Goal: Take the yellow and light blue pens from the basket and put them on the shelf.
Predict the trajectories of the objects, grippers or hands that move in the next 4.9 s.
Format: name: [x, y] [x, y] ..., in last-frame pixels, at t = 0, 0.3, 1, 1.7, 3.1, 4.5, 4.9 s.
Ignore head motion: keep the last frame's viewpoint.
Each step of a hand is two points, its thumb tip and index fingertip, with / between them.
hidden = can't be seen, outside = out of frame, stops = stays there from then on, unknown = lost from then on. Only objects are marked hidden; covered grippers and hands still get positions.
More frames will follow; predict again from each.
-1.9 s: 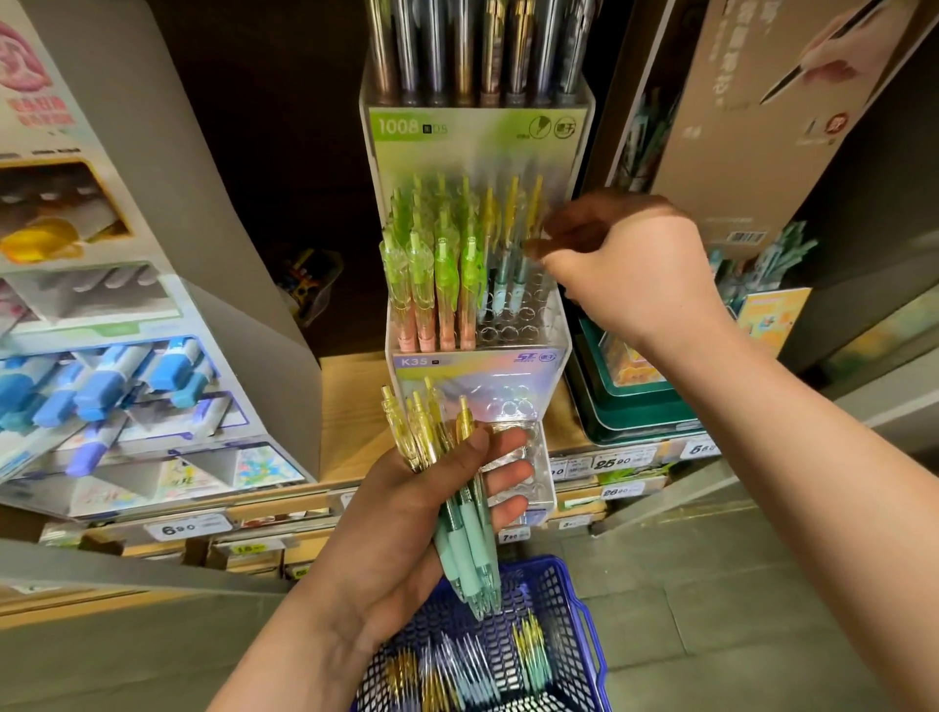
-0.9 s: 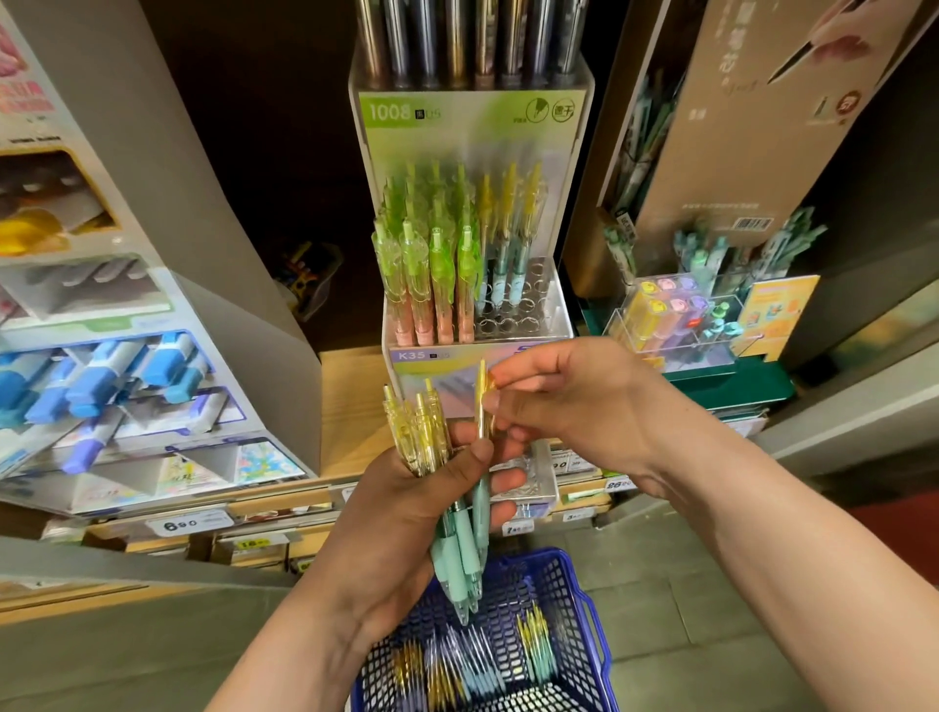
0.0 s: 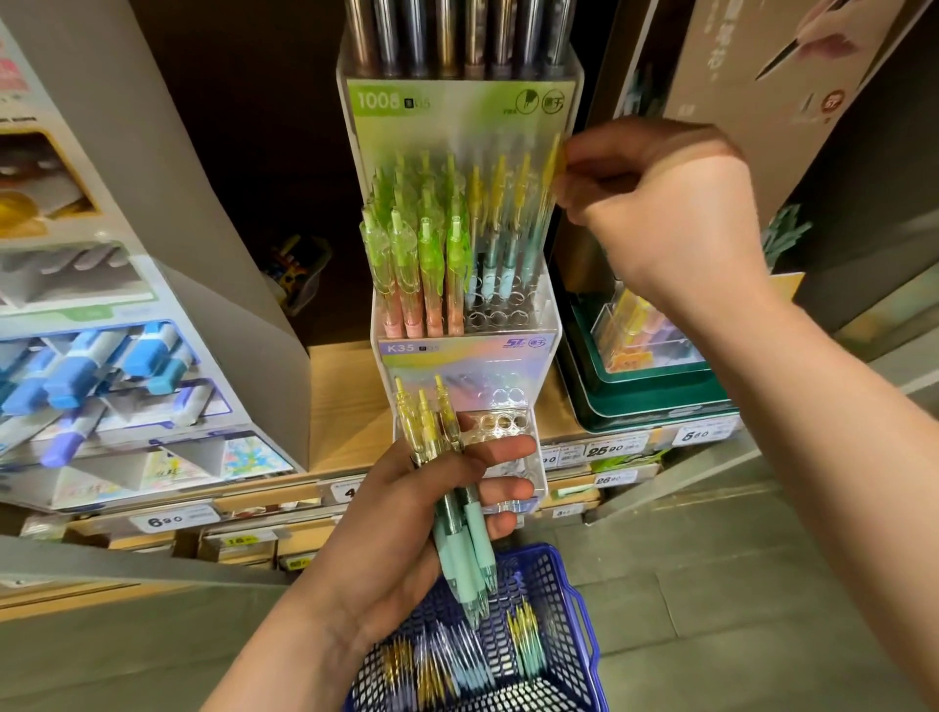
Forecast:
yellow and light blue pen: [467, 484] [472, 483] [483, 446] [524, 178] hidden hidden hidden
yellow and light blue pen: hidden hidden hidden hidden [470, 494] [497, 243] [494, 248]
left hand: [489, 469]/[493, 425] [499, 461]/[496, 433] [486, 450]/[493, 427] [478, 438]/[477, 428] [468, 451]/[493, 433] [450, 450]/[493, 432] [461, 443]/[493, 431]
right hand: [562, 185]/[551, 163] [562, 221]/[552, 208] [463, 392]/[461, 384] [550, 150]/[550, 132] [457, 402]/[457, 415] [516, 210]/[507, 197] [479, 314]/[501, 330]

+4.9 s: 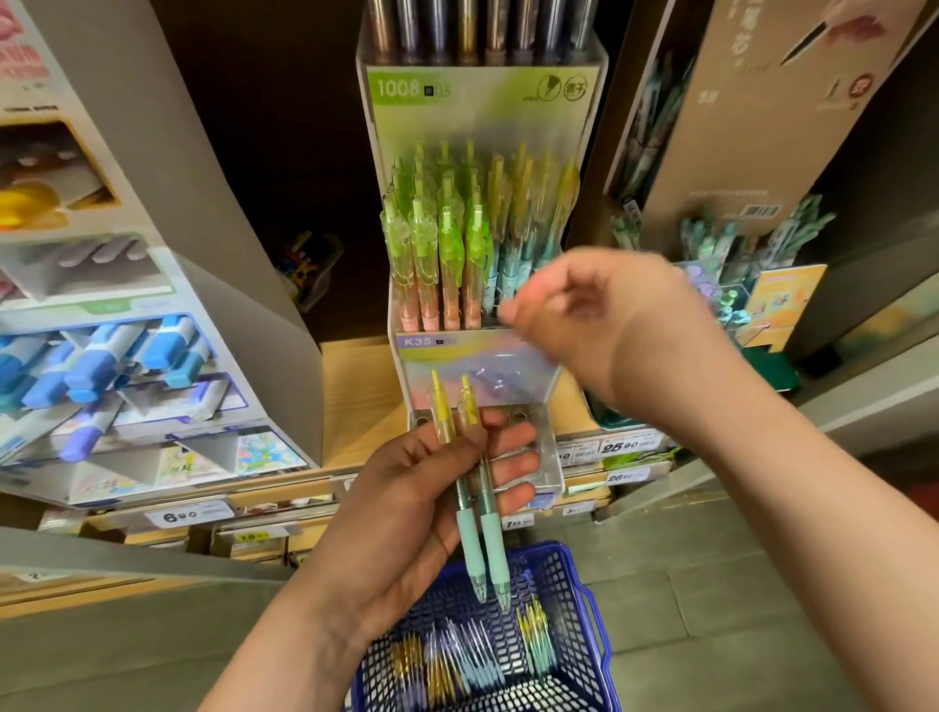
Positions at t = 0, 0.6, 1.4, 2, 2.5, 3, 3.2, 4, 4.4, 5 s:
yellow and light blue pen: [486, 492] [499, 463] [580, 167] [540, 240] [539, 241] hidden hidden hidden hidden hidden
yellow and light blue pen: [459, 484] [468, 502] [450, 495] [459, 474] [489, 458] [596, 206] [605, 170] [560, 234] [567, 239] hidden
left hand: [481, 438]/[513, 425] [494, 458]/[523, 445] [486, 435]/[511, 434] [461, 428]/[505, 423] [500, 430]/[520, 417] [483, 404]/[534, 425] [479, 408]/[528, 429] [465, 405]/[515, 428] [456, 386]/[513, 408] [424, 595]/[466, 599]
right hand: [499, 306]/[521, 322] [491, 372]/[497, 399] [611, 124]/[614, 107] [556, 215]/[553, 204] [490, 398]/[504, 408] [628, 170]/[627, 165] [626, 131]/[633, 123] [574, 220]/[573, 212] [589, 245]/[594, 237] [544, 638]/[534, 603]

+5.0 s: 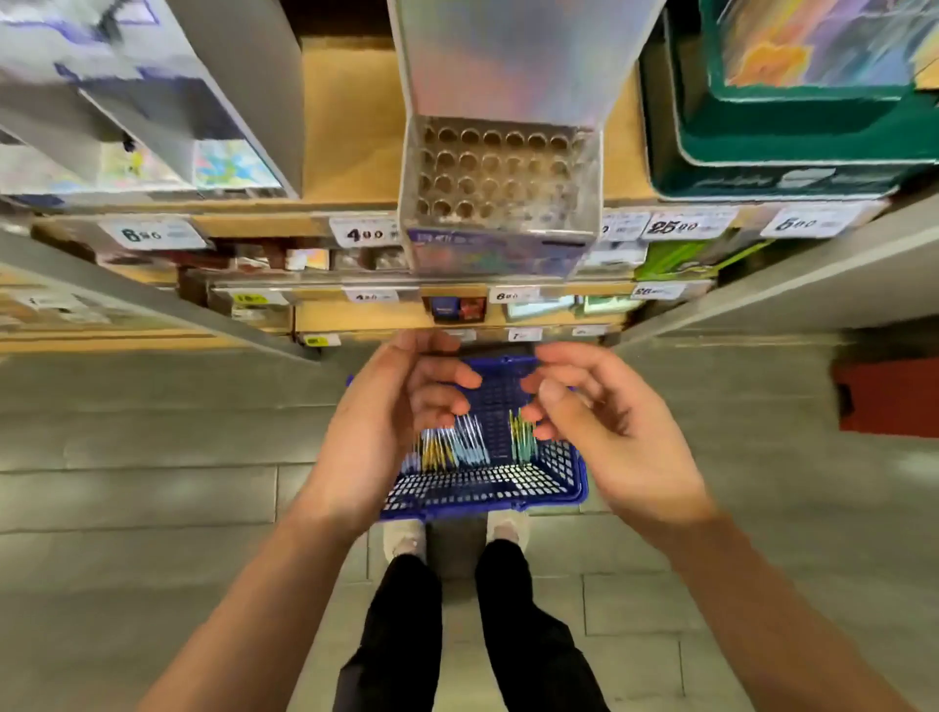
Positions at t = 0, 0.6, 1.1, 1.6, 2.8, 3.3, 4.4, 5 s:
bunch of yellow and light blue pens: [522, 436] [522, 436] [522, 436] [522, 436] [522, 436] [522, 436] [458, 417] [452, 413]
left hand: [409, 334]/[459, 351] [451, 413]/[466, 426] [488, 410]/[494, 423] [492, 409]/[491, 419] [463, 407]/[469, 409] [465, 401]/[468, 408] [470, 406]/[477, 411] [473, 409]/[468, 412]
right hand: [541, 392]/[536, 361] [488, 440]/[496, 431] [518, 440]/[525, 435] [515, 432]/[517, 429] [482, 422]/[488, 424] [494, 410]/[496, 408] [467, 406]/[469, 403] [499, 423]/[511, 414]

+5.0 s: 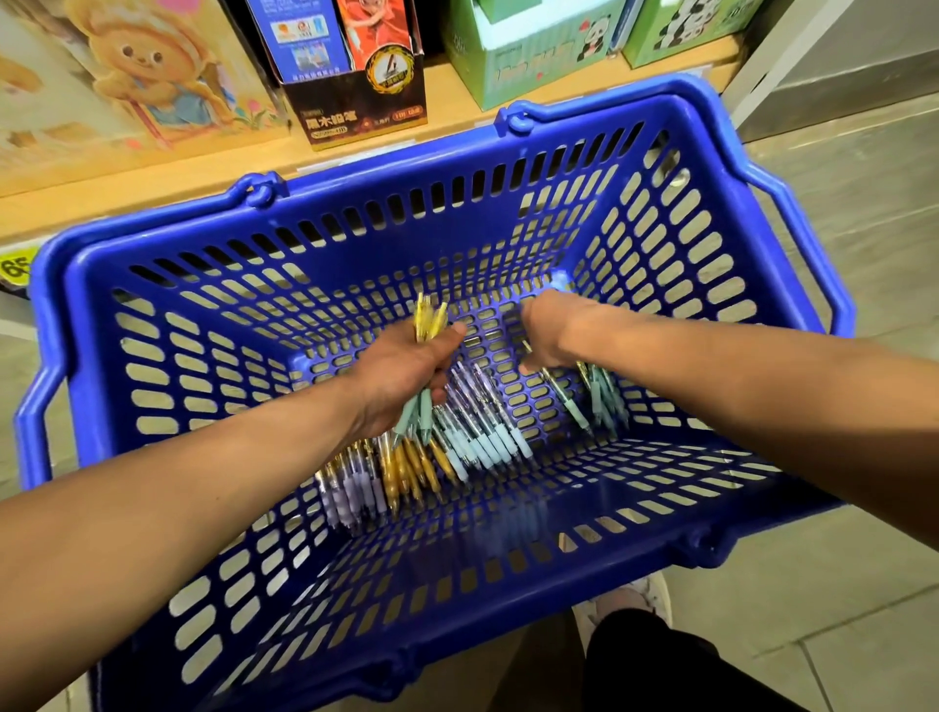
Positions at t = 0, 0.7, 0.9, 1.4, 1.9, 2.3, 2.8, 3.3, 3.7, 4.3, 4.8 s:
yellow and light blue pen: [559, 389] [441, 361] [434, 362] hidden hidden hidden hidden hidden hidden hidden hidden
yellow and light blue pen: hidden hidden hidden [572, 380] [446, 370] hidden hidden hidden hidden hidden hidden
yellow and light blue pen: hidden hidden hidden hidden [548, 366] [518, 354] [484, 324] [431, 371] hidden hidden hidden
yellow and light blue pen: hidden hidden hidden hidden hidden hidden hidden hidden [595, 371] [484, 345] [450, 365]
left hand: [461, 330]/[454, 346] [438, 307]/[452, 337] [448, 311]/[427, 326] [448, 333]/[414, 329] [456, 330]/[425, 330] [459, 340]/[407, 330] [458, 322]/[404, 317] [458, 306]/[433, 327] [445, 338]/[434, 354] [465, 319]/[440, 333] [479, 354]/[450, 346]
right hand: [526, 365]/[544, 341] [438, 338]/[437, 340] [452, 330]/[447, 333] [554, 357]/[568, 349] [438, 322]/[441, 334] [501, 330]/[522, 335] [481, 327]/[493, 348] [426, 370]/[443, 385] [559, 331]/[559, 339] [473, 317]/[482, 331] [486, 322]/[498, 337]

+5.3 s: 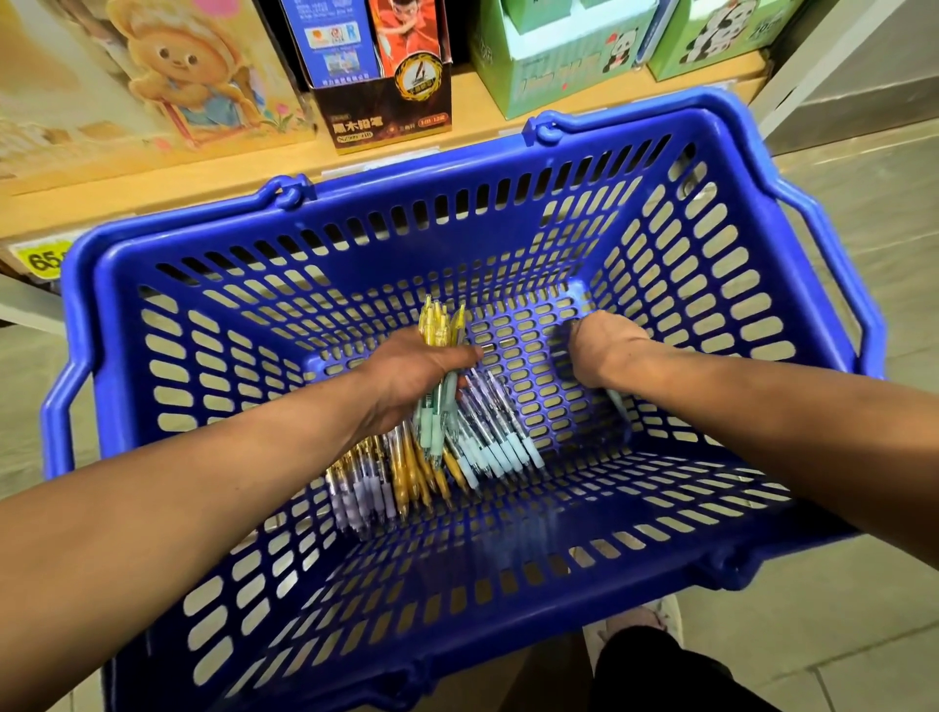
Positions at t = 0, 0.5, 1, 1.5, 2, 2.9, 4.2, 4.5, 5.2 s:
bunch of yellow and light blue pens: [439, 376] [458, 354] [460, 345] hidden hidden hidden hidden hidden hidden
yellow and light blue pen: [613, 389] [509, 396] [802, 249] hidden hidden hidden hidden hidden hidden
left hand: [494, 347]/[457, 350] [508, 322]/[476, 327] [549, 241]/[557, 255] unknown
right hand: [588, 353]/[590, 357] [491, 363]/[476, 358] [549, 237]/[510, 258] unknown

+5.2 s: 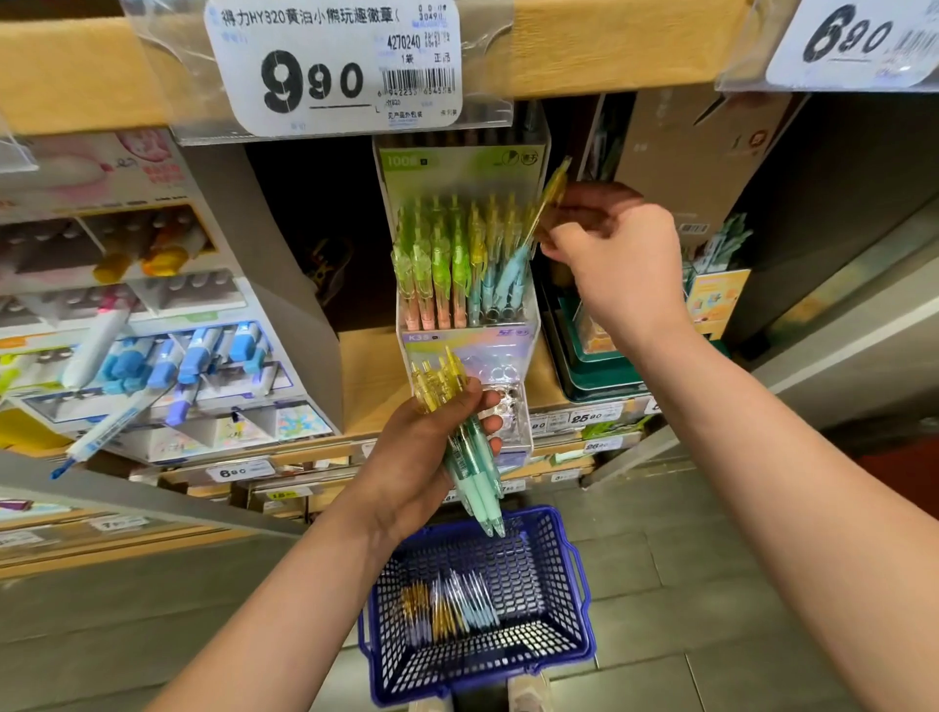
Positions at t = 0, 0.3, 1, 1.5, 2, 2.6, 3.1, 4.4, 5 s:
bunch of yellow and light blue pens: [461, 440] [464, 440] [460, 443] [462, 456] [462, 458] [458, 454] [465, 464] [463, 463] [461, 472]
yellow and light blue pen: [533, 232] [499, 261] [491, 271] stops
yellow and light blue pen: hidden hidden [482, 414] [520, 299] [512, 262] [508, 270] stops
yellow and light blue pen: hidden hidden hidden hidden hidden hidden [479, 463] [527, 267] [525, 270]
left hand: [481, 390]/[485, 388] [480, 403]/[488, 390] [483, 395]/[486, 384] [480, 398]/[484, 393] [464, 389]/[487, 394] [478, 397]/[483, 389] [491, 417]/[502, 407] [475, 396]/[486, 404] [437, 393]/[480, 402]
right hand: [557, 230]/[544, 215] [517, 239]/[520, 243] [494, 318]/[502, 341] [544, 275]/[535, 277] [530, 236]/[530, 232] [511, 296]/[522, 312] [477, 403]/[475, 402] [536, 250]/[544, 237] [448, 426]/[460, 428]

